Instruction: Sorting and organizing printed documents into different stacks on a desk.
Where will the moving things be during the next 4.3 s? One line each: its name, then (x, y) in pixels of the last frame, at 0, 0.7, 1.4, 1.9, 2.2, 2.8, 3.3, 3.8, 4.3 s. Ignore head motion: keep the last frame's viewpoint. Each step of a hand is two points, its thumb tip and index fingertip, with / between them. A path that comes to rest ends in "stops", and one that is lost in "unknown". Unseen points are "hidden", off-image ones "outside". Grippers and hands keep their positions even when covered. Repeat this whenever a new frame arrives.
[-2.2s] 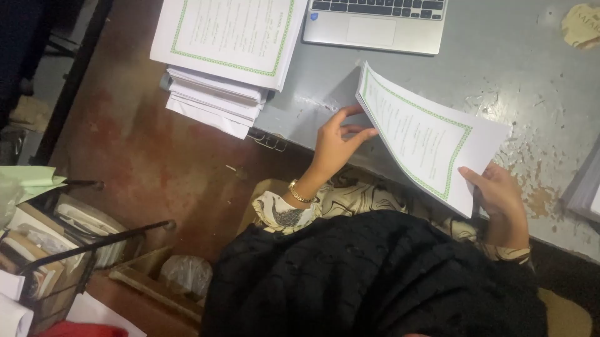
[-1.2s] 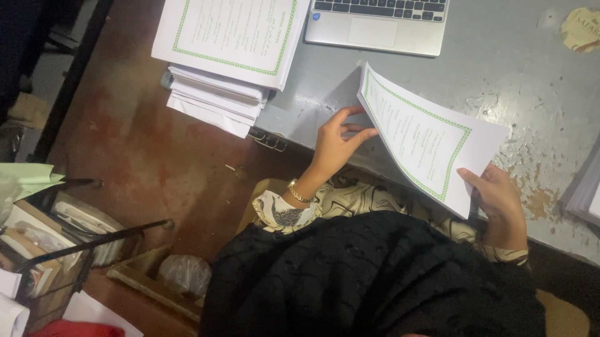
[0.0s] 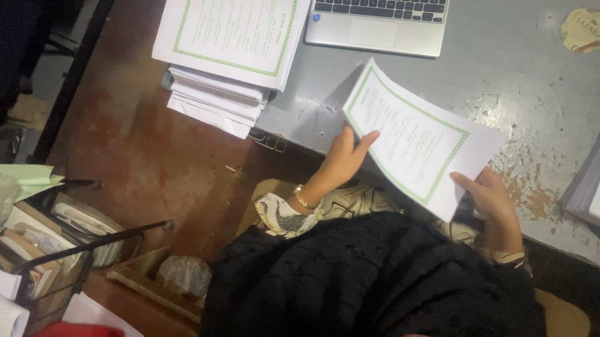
bundle of green-bordered printed sheets: (420, 140) (422, 141) (414, 124) (392, 128) stops
left hand: (377, 134)/(366, 111) (362, 138)/(360, 134) (357, 128)/(359, 102) (355, 115)/(355, 114) (355, 114)/(356, 119) (355, 114)/(357, 118) (355, 115)/(357, 122) (356, 114)/(358, 120) (357, 114)/(357, 126)
right hand: (454, 177)/(454, 168) (385, 108)/(375, 88) (348, 119)/(356, 81) (391, 43)/(411, 12) (389, 38)/(413, 10) (390, 40)/(411, 10) stops

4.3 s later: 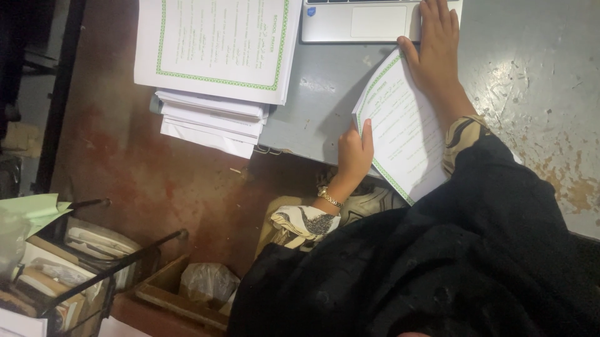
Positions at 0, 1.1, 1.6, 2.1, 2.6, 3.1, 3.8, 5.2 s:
bundle of green-bordered printed sheets: (409, 133) (408, 132) (408, 132) (408, 132) (408, 132) (408, 132) (408, 132) (434, 136)
right hand: (400, 34)/(420, 1) (400, 37)/(416, 5) (400, 38)/(417, 4) (399, 37)/(417, 3) (400, 36)/(417, 4) (400, 37)/(417, 4) (400, 37)/(417, 4) (364, 124)/(361, 103)

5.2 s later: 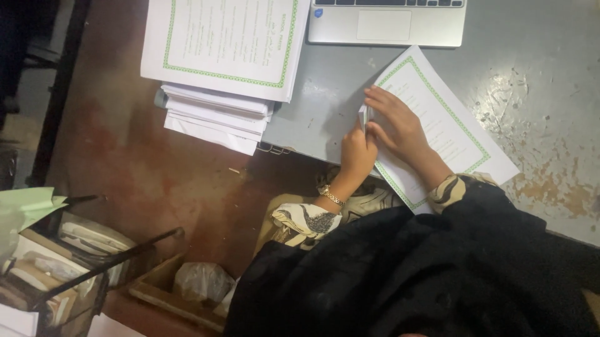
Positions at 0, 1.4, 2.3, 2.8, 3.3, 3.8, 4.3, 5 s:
right hand: (366, 121)/(363, 100) (369, 122)/(374, 98) (376, 123)/(376, 94) (376, 124)/(370, 98) (377, 125)/(376, 93) (378, 126)/(369, 105) (382, 127)/(386, 110) (382, 129)/(378, 111)

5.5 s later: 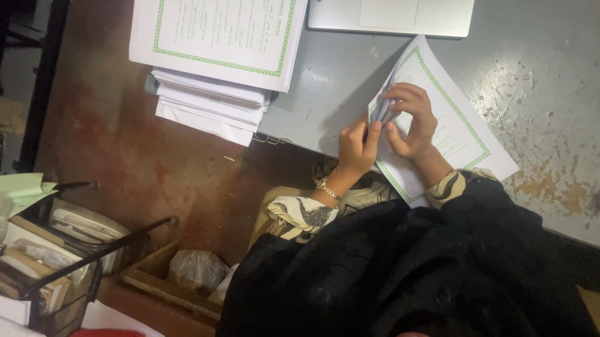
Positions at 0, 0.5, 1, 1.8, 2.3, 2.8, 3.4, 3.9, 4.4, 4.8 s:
bundle of green-bordered printed sheets: (441, 128) (440, 128) (440, 129) (448, 132) (432, 155) (432, 151) (440, 138) stops
thin green-bordered printed booklet: hidden hidden hidden (373, 100) (388, 106) (207, 102) (264, 247) (291, 119) (279, 44) (237, 34)
left hand: (379, 121)/(376, 133) (368, 120)/(379, 121) (372, 121)/(381, 113) (375, 115)/(373, 134) (365, 124)/(359, 138) (146, 165)/(146, 178) (267, 189)/(271, 192) (194, 197)/(194, 186) (268, 88)/(277, 107) (230, 80)/(224, 80)
right hand: (385, 124)/(389, 108) (385, 124)/(381, 95) (384, 124)/(377, 102) (416, 128)/(392, 110) (421, 120)/(419, 126) (426, 85)/(420, 91) (365, 223)/(349, 163) (375, 122)/(373, 104) (349, 78)/(351, 65) (366, 134)/(352, 120)

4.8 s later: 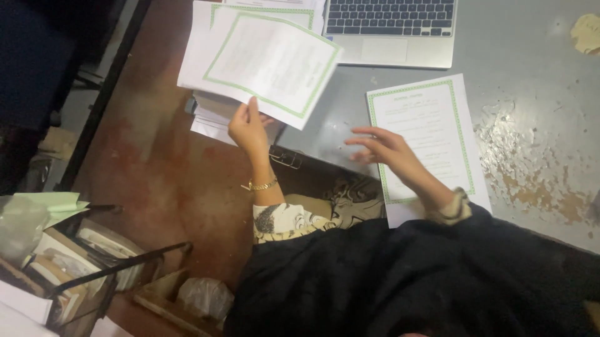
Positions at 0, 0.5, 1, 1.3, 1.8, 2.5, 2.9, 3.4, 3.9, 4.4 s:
bundle of green-bordered printed sheets: (427, 148) (427, 148) (427, 148) (427, 150) (431, 148) (444, 151) (468, 157) (460, 163) (464, 146) (420, 114)
thin green-bordered printed booklet: (262, 66) (247, 57) (257, 54) (249, 66) (240, 70) (255, 42) (251, 49) stops
left hand: (254, 101)/(250, 102) (234, 94)/(238, 95) (263, 98)/(274, 122) (376, 107)/(373, 89) (246, 99)/(209, 118) (247, 79)/(225, 73) (408, 124)/(389, 83) (390, 129)/(383, 115) (391, 126)/(386, 101) (379, 117)/(353, 90)
right hand: (362, 138)/(352, 130) (448, 187)/(439, 181) (456, 210)/(451, 235) (445, 216)/(440, 230) (442, 198)/(432, 216) (474, 201)/(479, 193) (515, 202)/(520, 197) (514, 189)/(517, 180) (509, 185)/(517, 177) (430, 159)/(432, 151)

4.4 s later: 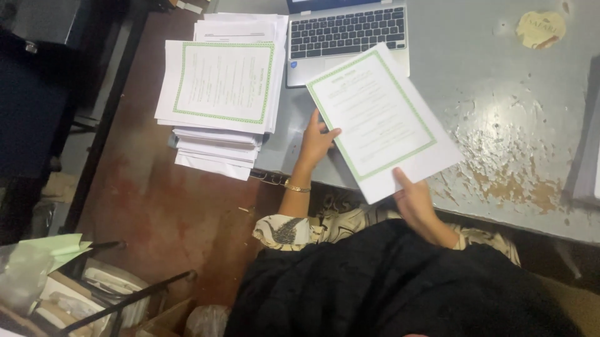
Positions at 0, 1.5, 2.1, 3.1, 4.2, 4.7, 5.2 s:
bundle of green-bordered printed sheets: (382, 122) (370, 128) (365, 125) (362, 121) (328, 125) (326, 126) (318, 123)
left hand: (345, 129)/(319, 107) (346, 72)/(350, 64) (332, 65)/(339, 66) (354, 198)/(322, 162) (302, 186)/(302, 171) (304, 186)/(309, 175) (300, 190)/(310, 197)
right hand: (396, 164)/(399, 156) (401, 178)/(414, 152) (412, 145)/(409, 134) (346, 181)/(347, 150) (351, 191)/(350, 174) (328, 193)/(317, 181) (353, 184)/(344, 177)

